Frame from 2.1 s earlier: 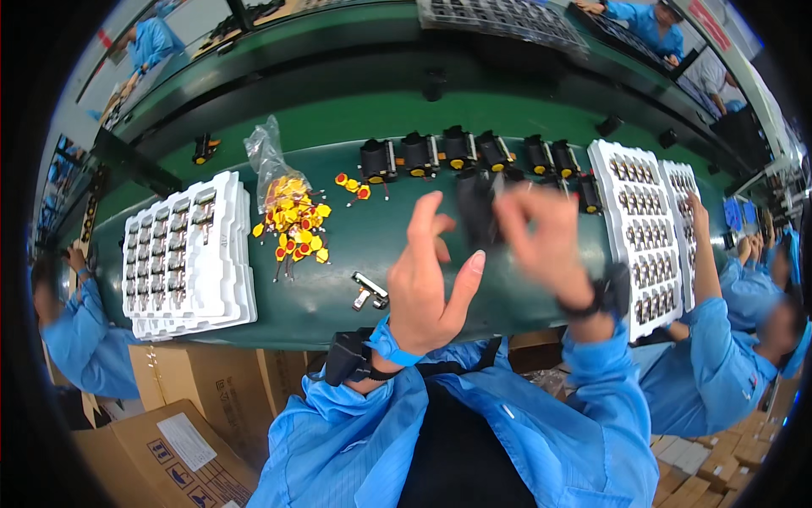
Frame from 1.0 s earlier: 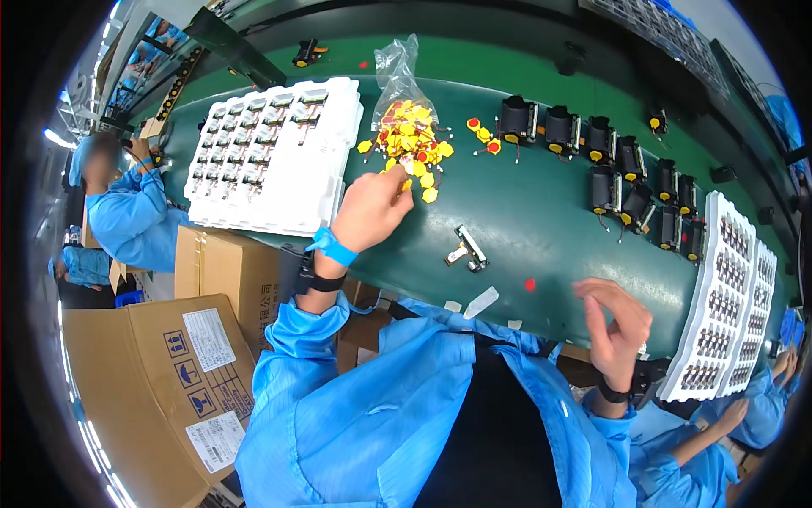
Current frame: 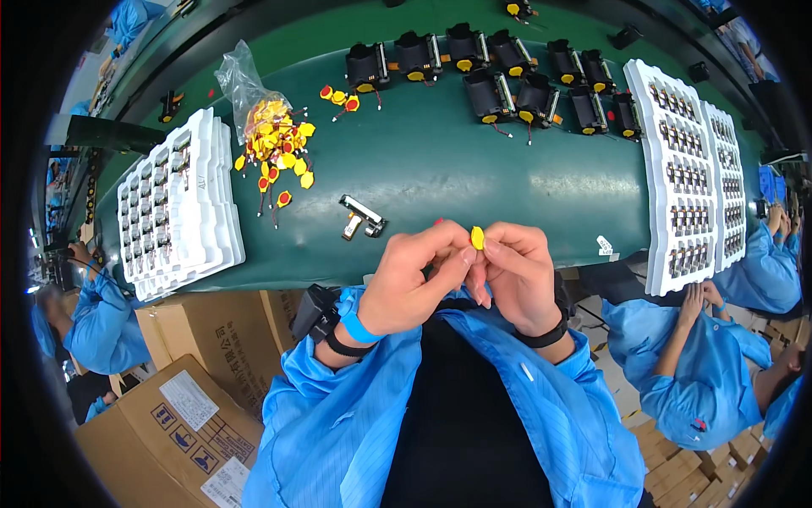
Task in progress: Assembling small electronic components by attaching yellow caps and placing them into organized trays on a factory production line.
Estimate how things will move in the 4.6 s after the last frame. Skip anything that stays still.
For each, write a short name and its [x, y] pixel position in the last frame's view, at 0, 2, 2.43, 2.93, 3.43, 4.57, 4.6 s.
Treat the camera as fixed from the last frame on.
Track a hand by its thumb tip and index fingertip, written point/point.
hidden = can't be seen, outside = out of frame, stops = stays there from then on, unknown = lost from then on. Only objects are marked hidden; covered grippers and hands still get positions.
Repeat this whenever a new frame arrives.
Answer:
black plastic housing: hidden [430, 164] [433, 184] [435, 204] [490, 186] [488, 178] [488, 178]
yellow cap with wire: [477, 237] [439, 199] [440, 213] [446, 223] hidden hidden hidden
metal roller mechanism with ribbon cable: [364, 216] [364, 216] [364, 216] [364, 216] [364, 216] [519, 232] [518, 232]
left hand: [470, 256]/[474, 260] [435, 213]/[439, 180] [442, 231]/[438, 201] [445, 231]/[438, 212] [476, 227]/[479, 204] [504, 259]/[516, 180] [504, 257]/[515, 180]
right hand: [493, 240]/[475, 257] [459, 204]/[463, 207] [456, 199]/[458, 155] [455, 226]/[457, 158] [499, 223]/[497, 164] [513, 251]/[526, 191] [513, 251]/[527, 192]

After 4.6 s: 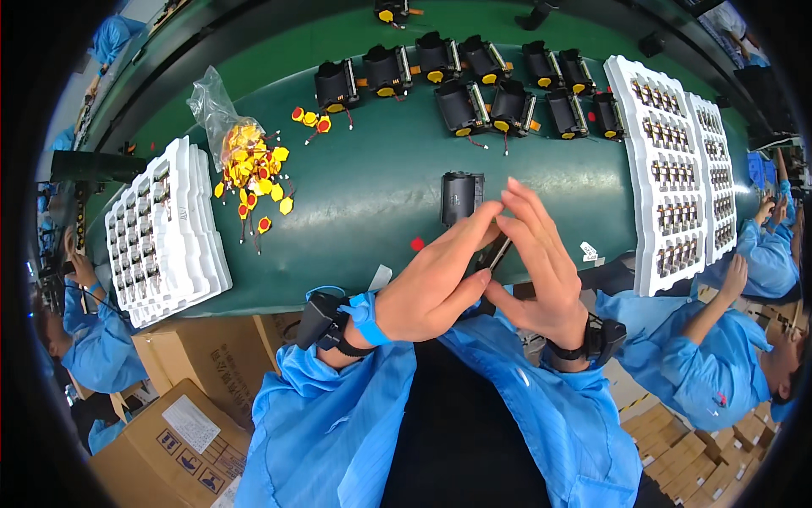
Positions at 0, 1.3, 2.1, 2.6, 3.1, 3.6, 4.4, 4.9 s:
black plastic housing: [462, 198] [449, 260] [445, 275] [456, 268] [452, 274] [449, 238] outside outside
metal roller mechanism with ribbon cable: [495, 251] [481, 246] [476, 261] [487, 253] [485, 252] hidden hidden hidden
left hand: [482, 277]/[490, 198] [456, 302]/[454, 211] [456, 307]/[445, 222] [467, 261]/[471, 210] [458, 259]/[459, 222] [459, 255]/[429, 175] [283, 162]/[278, 157] [301, 139]/[294, 128]
right hand: [492, 268]/[502, 212] [480, 291]/[475, 226] [471, 324]/[466, 246] [489, 246]/[484, 226] [480, 260]/[487, 235] [486, 214]/[495, 211] [523, 23]/[526, 27] [452, 241]/[452, 239]

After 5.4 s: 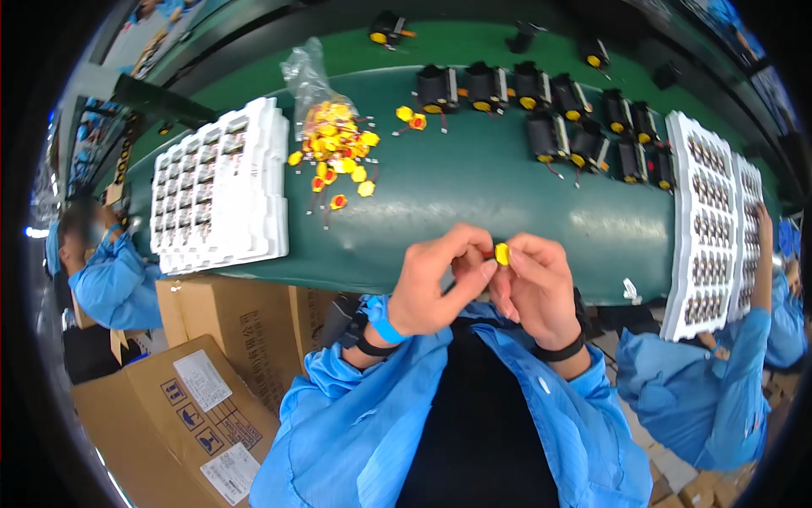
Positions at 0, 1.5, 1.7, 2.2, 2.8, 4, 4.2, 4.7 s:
black plastic housing: [524, 37] [524, 37] [523, 29] [545, 195] [541, 229] [551, 222] stops
yellow cap with wire: [502, 254] [585, 259] [568, 260] [533, 221] [532, 256] hidden hidden hidden
metal roller mechanism with ribbon cable: hidden hidden hidden hidden hidden hidden [250, 143] [435, 259]
left hand: [487, 265]/[489, 250] [487, 23]/[472, 19] [509, 50]/[495, 44] [527, 233]/[527, 213] [531, 266]/[520, 244] [230, 164]/[227, 148] [248, 154]/[250, 136] [414, 288]/[430, 270]
right hand: [517, 248]/[503, 264] [596, 264]/[584, 269] [581, 263]/[573, 264] [540, 228]/[545, 227] [544, 231]/[561, 181] [580, 249]/[572, 213] [592, 252]/[594, 219] [479, 328]/[465, 259]

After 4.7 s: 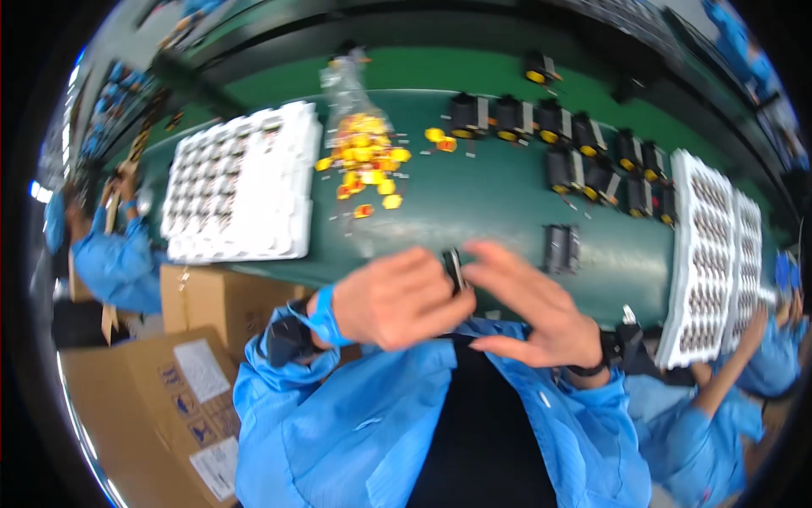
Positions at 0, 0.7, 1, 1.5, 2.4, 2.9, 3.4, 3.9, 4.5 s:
black plastic housing: [561, 249] [565, 274] [565, 283] [560, 286] [546, 276] [546, 284] [550, 279] [547, 285] [615, 78]
metal roller mechanism with ribbon cable: [454, 271] [609, 278] [607, 286] [589, 289] [572, 280] [570, 278] [574, 279] [567, 283] [627, 77]
left hand: [431, 296]/[449, 279] [539, 292]/[574, 236] [531, 312]/[577, 246] [528, 314]/[569, 248] [534, 310]/[553, 239] [523, 315]/[548, 246] [547, 276]/[559, 249] [532, 287]/[561, 248] [399, 257]/[371, 208]
right hand: [489, 339]/[484, 271] [589, 309]/[612, 253] [590, 316]/[603, 263] [576, 319]/[580, 261] [566, 320]/[557, 285] [575, 305]/[574, 272] [559, 285]/[563, 270] [549, 290]/[555, 289] [623, 79]/[633, 91]

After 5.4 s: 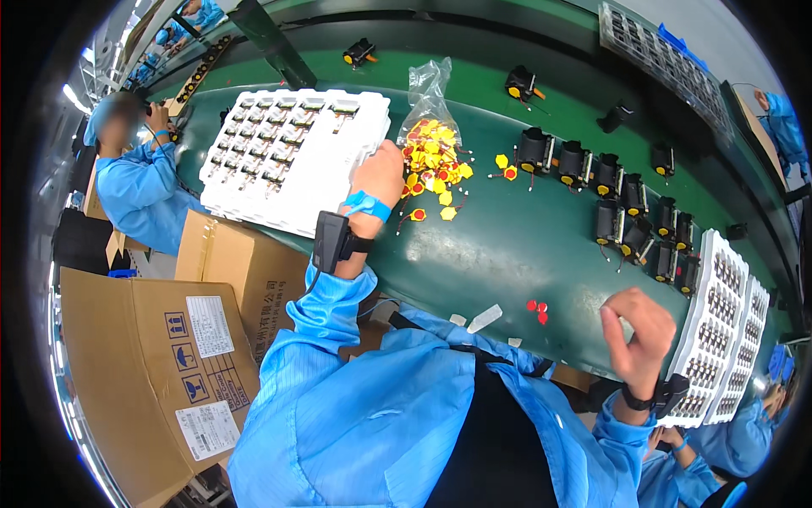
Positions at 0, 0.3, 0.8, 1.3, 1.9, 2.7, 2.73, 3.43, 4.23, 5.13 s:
black plastic housing: [615, 118] [615, 118] [615, 118] [615, 118] [615, 118] [576, 104] [579, 104] [585, 285] [578, 291] [583, 299]
yellow cap with wire: hidden [394, 185] [553, 323] [572, 316] [638, 350] [615, 337] [616, 337] [580, 307] [565, 319] hidden
left hand: [390, 169]/[387, 159] [401, 193]/[393, 191] [553, 329]/[554, 328] [567, 328]/[568, 331] [512, 324]/[514, 312] [581, 93]/[565, 92] [584, 101]/[570, 104] [562, 322]/[581, 297] [566, 312]/[567, 301] [348, 115]/[353, 106]
right hand: [608, 308]/[612, 308] [559, 323]/[563, 319] [557, 326]/[550, 332] [584, 318]/[569, 324] [646, 357]/[634, 359] [626, 339]/[615, 344] [626, 339]/[615, 345] [591, 313]/[592, 313] [566, 322]/[600, 278] [623, 338]/[628, 309]

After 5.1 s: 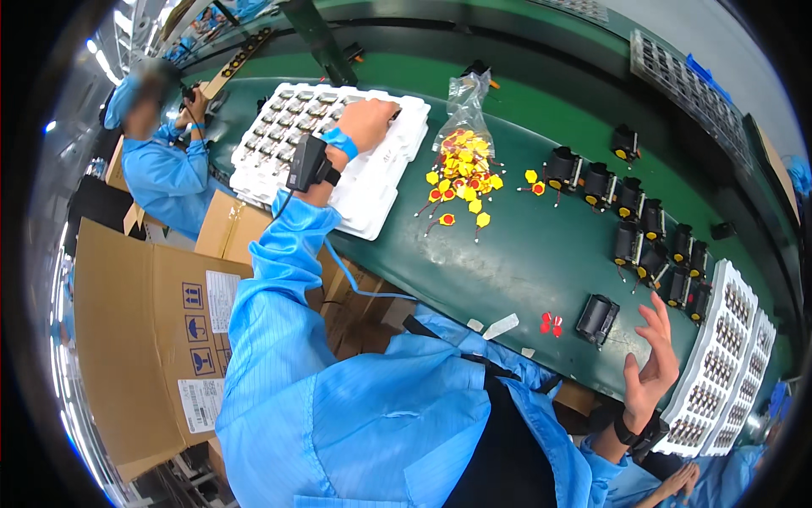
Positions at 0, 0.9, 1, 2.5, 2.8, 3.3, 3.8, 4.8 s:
black plastic housing: [596, 319] [596, 319] [596, 319] [607, 336] [601, 341] [570, 351] stops
metal roller mechanism with ribbon cable: [391, 116] [586, 359] [592, 366] [627, 345] [620, 351] [592, 357] [591, 355] [600, 356]
left hand: [387, 119]/[393, 111] [537, 372]/[568, 357] [543, 366]/[577, 345] [590, 356]/[622, 314] [587, 362]/[618, 317] [551, 364]/[588, 327] [532, 371]/[574, 341] [542, 361]/[587, 321]
right hand: [632, 359]/[640, 330] [560, 397]/[588, 356] [569, 395]/[598, 357] [613, 376]/[627, 347] [605, 382]/[616, 352] [571, 384]/[588, 353] [582, 359]/[590, 369] [589, 355]/[592, 374]

